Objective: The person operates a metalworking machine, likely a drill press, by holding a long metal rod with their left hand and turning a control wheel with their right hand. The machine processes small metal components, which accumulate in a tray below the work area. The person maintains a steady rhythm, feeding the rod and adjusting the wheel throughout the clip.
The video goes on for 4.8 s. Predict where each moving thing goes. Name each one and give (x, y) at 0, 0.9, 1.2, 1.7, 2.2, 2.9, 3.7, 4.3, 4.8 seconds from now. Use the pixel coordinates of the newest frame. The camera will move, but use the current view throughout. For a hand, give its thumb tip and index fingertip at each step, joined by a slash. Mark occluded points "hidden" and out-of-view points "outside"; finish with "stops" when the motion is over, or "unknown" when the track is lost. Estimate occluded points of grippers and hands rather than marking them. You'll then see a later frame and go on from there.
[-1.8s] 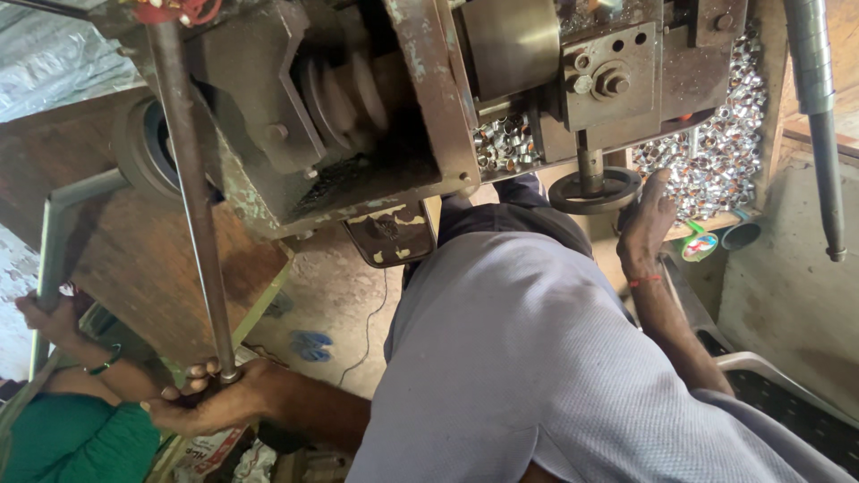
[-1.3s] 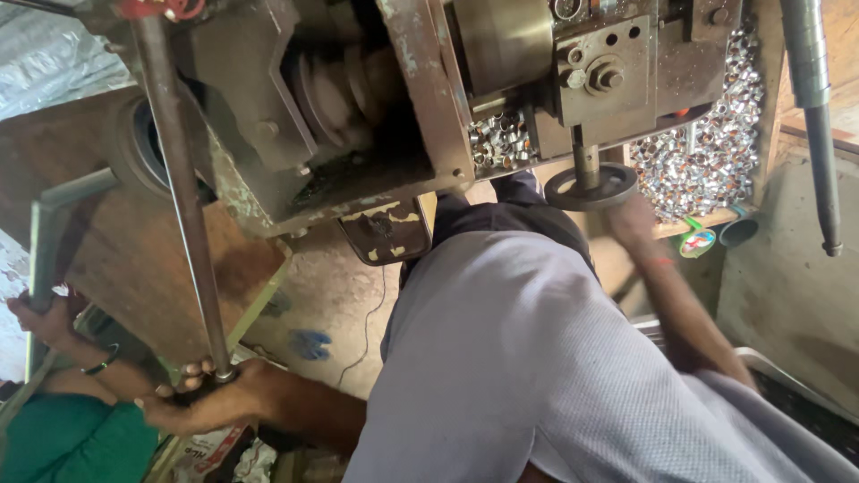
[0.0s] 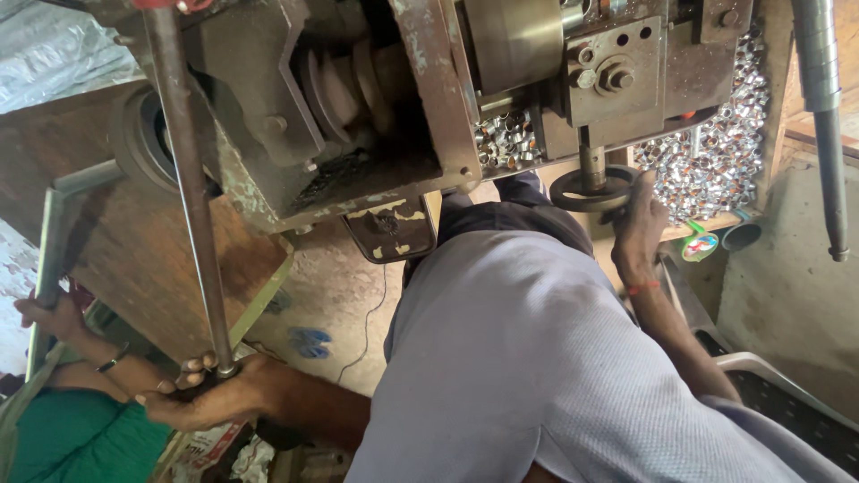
right hand: (646, 179)/(605, 196) (612, 200)/(611, 197) (570, 206)/(565, 192) (610, 205)/(597, 200) (652, 179)/(609, 192) (560, 207)/(564, 205) (561, 205)/(561, 197) (618, 189)/(593, 211) (668, 171)/(627, 199)

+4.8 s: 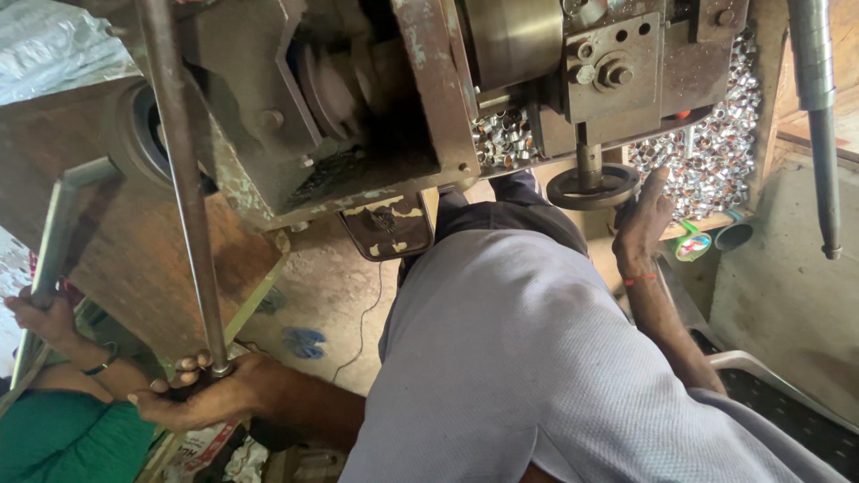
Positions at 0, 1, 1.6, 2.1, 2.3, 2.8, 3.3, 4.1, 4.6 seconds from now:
left hand: (137, 401)/(156, 383) (167, 387)/(156, 385) (126, 405)/(150, 386) (128, 407)/(153, 388) (131, 406)/(155, 388) (130, 403)/(150, 387) (130, 406)/(154, 389) (125, 401)/(152, 384) (125, 397)/(160, 387)
right hand: (667, 172)/(626, 199) (583, 202)/(574, 189) (575, 212)/(573, 220) (668, 177)/(624, 199) (647, 188)/(608, 215) (602, 223)/(590, 225) (558, 214)/(559, 203) (661, 179)/(620, 196) (574, 204)/(570, 216)

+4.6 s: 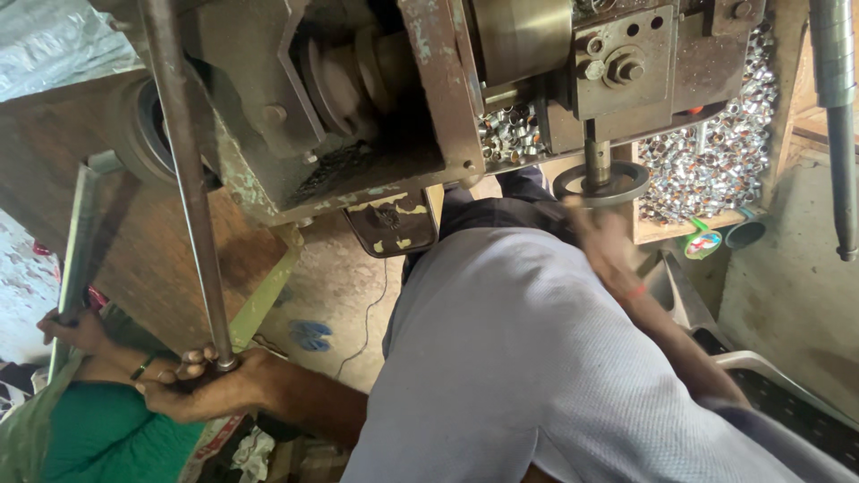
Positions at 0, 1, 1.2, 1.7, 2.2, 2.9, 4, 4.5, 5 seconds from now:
right hand: (584, 197)/(580, 209) (588, 217)/(578, 207) (581, 199)/(579, 195) (672, 174)/(633, 203) (610, 198)/(596, 213) (587, 197)/(579, 193) (670, 175)/(630, 202) (586, 203)/(579, 212) (562, 222)/(562, 214)

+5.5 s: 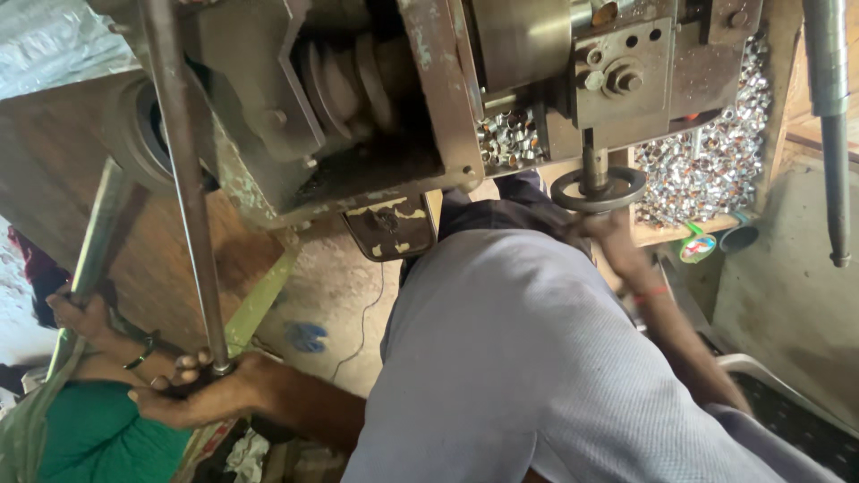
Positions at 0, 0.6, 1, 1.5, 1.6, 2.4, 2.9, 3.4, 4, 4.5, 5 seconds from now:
left hand: (133, 396)/(159, 381) (132, 401)/(147, 382) (132, 400)/(159, 383) (131, 396)/(150, 381) (130, 394)/(157, 382) (129, 400)/(152, 387) (133, 400)/(160, 385) (134, 397)/(165, 383) (151, 391)/(172, 382) (127, 403)/(153, 385) (130, 398)/(159, 384)
right hand: (573, 219)/(568, 210) (653, 177)/(608, 191) (670, 167)/(630, 208) (608, 199)/(603, 196) (599, 219)/(591, 222) (588, 189)/(586, 181) (665, 171)/(619, 186) (611, 188)/(597, 207) (557, 204)/(564, 199) (598, 204)/(590, 194) (649, 179)/(609, 181)

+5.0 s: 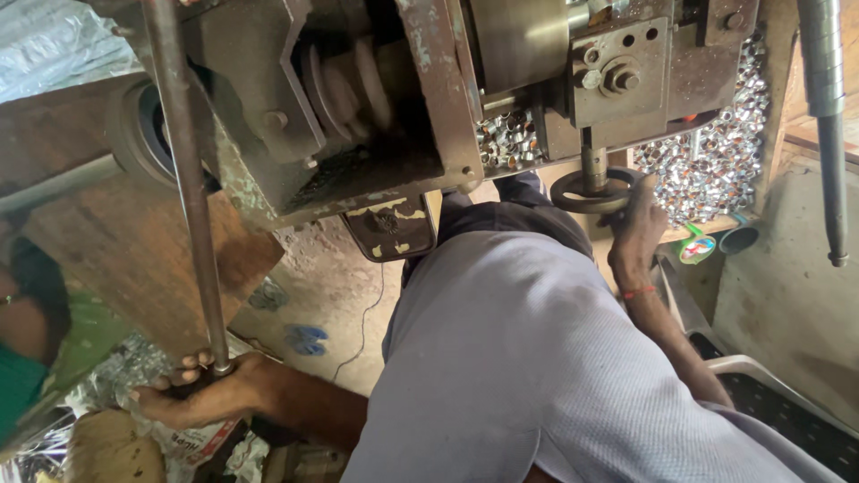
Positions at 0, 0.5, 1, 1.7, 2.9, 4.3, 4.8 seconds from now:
right hand: (652, 183)/(612, 185) (669, 172)/(633, 208) (598, 197)/(596, 193) (560, 212)/(555, 209) (611, 187)/(593, 211) (566, 203)/(563, 214) (668, 169)/(627, 202)

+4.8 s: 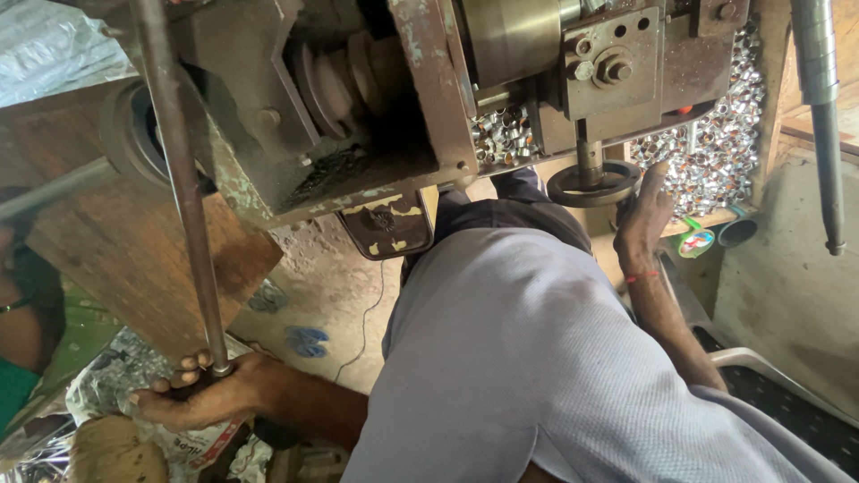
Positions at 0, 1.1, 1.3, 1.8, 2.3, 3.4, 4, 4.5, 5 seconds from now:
right hand: (667, 166)/(627, 199) (584, 197)/(577, 186) (555, 207)/(559, 198) (593, 196)/(580, 193) (666, 169)/(632, 206) (569, 201)/(566, 190) (586, 204)/(578, 201) (664, 170)/(626, 205) (580, 196)/(582, 188)

